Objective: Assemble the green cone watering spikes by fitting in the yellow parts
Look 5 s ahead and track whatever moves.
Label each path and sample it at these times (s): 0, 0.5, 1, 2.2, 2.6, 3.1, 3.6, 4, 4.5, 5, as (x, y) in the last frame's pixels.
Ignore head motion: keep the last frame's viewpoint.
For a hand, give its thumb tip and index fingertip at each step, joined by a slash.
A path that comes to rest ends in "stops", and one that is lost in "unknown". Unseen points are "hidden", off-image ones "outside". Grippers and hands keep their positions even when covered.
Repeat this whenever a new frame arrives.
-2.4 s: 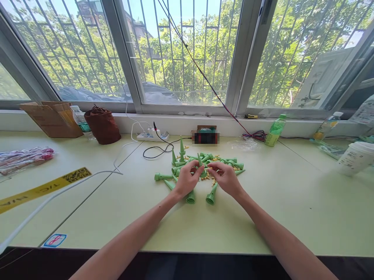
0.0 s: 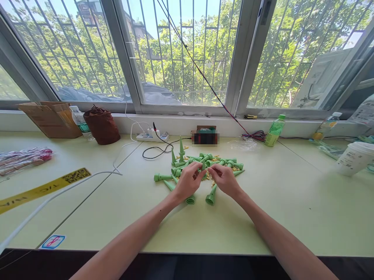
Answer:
right hand: (209, 168)/(211, 177) (210, 168)/(216, 178) (209, 169)/(206, 166) (208, 171)/(208, 176) (208, 170)/(212, 178) (209, 168)/(216, 179) (209, 167)/(214, 178) (207, 171)/(207, 169) (208, 169)/(209, 174) (209, 168)/(215, 177)

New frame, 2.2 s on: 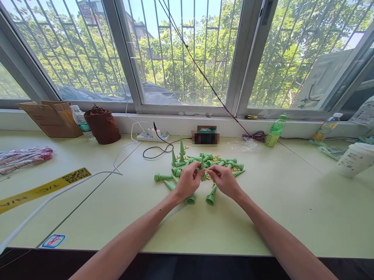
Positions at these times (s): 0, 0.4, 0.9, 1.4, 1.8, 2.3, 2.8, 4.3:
right hand: (208, 171)/(208, 176) (209, 170)/(212, 179) (209, 168)/(216, 179) (209, 168)/(215, 178) (207, 171)/(207, 169) (208, 169)/(209, 174) (209, 168)/(216, 178) (214, 164)/(215, 173)

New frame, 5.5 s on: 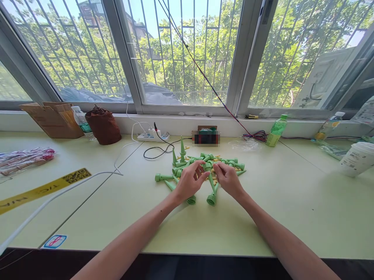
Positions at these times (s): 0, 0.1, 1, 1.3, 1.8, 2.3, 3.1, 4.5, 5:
left hand: (209, 173)/(207, 165) (209, 172)/(207, 165) (209, 174)/(209, 165) (209, 174)/(209, 165) (208, 174)/(209, 165) (208, 172)/(209, 164) (203, 164)/(202, 185) (208, 172)/(205, 179) (211, 176)/(207, 180)

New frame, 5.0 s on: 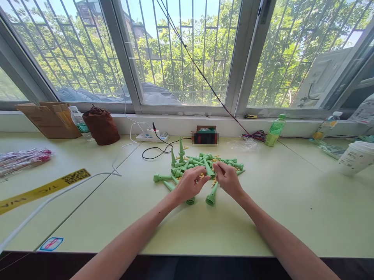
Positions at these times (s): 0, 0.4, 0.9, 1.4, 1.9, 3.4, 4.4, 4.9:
left hand: (210, 176)/(206, 180) (210, 180)/(207, 178) (210, 177)/(208, 173) (211, 176)/(207, 171) (209, 176)/(208, 172) (211, 177)/(204, 181) (208, 175)/(206, 178) (202, 165)/(206, 170)

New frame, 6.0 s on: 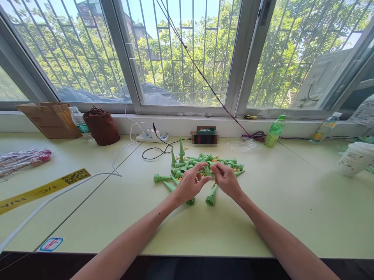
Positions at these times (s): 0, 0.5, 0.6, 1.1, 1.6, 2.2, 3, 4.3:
left hand: (211, 177)/(209, 167) (209, 178)/(206, 163) (209, 178)/(206, 164) (202, 165)/(203, 169) (206, 167)/(206, 170) (211, 175)/(206, 168) (212, 179)/(208, 167) (206, 168)/(205, 179)

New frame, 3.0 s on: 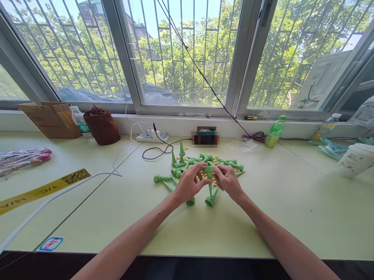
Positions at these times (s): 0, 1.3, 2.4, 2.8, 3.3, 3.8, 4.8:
left hand: (212, 180)/(208, 167) (206, 169)/(205, 180) (212, 180)/(205, 186) (210, 180)/(209, 182) (206, 169)/(206, 172) (209, 170)/(207, 184) (212, 179)/(206, 177)

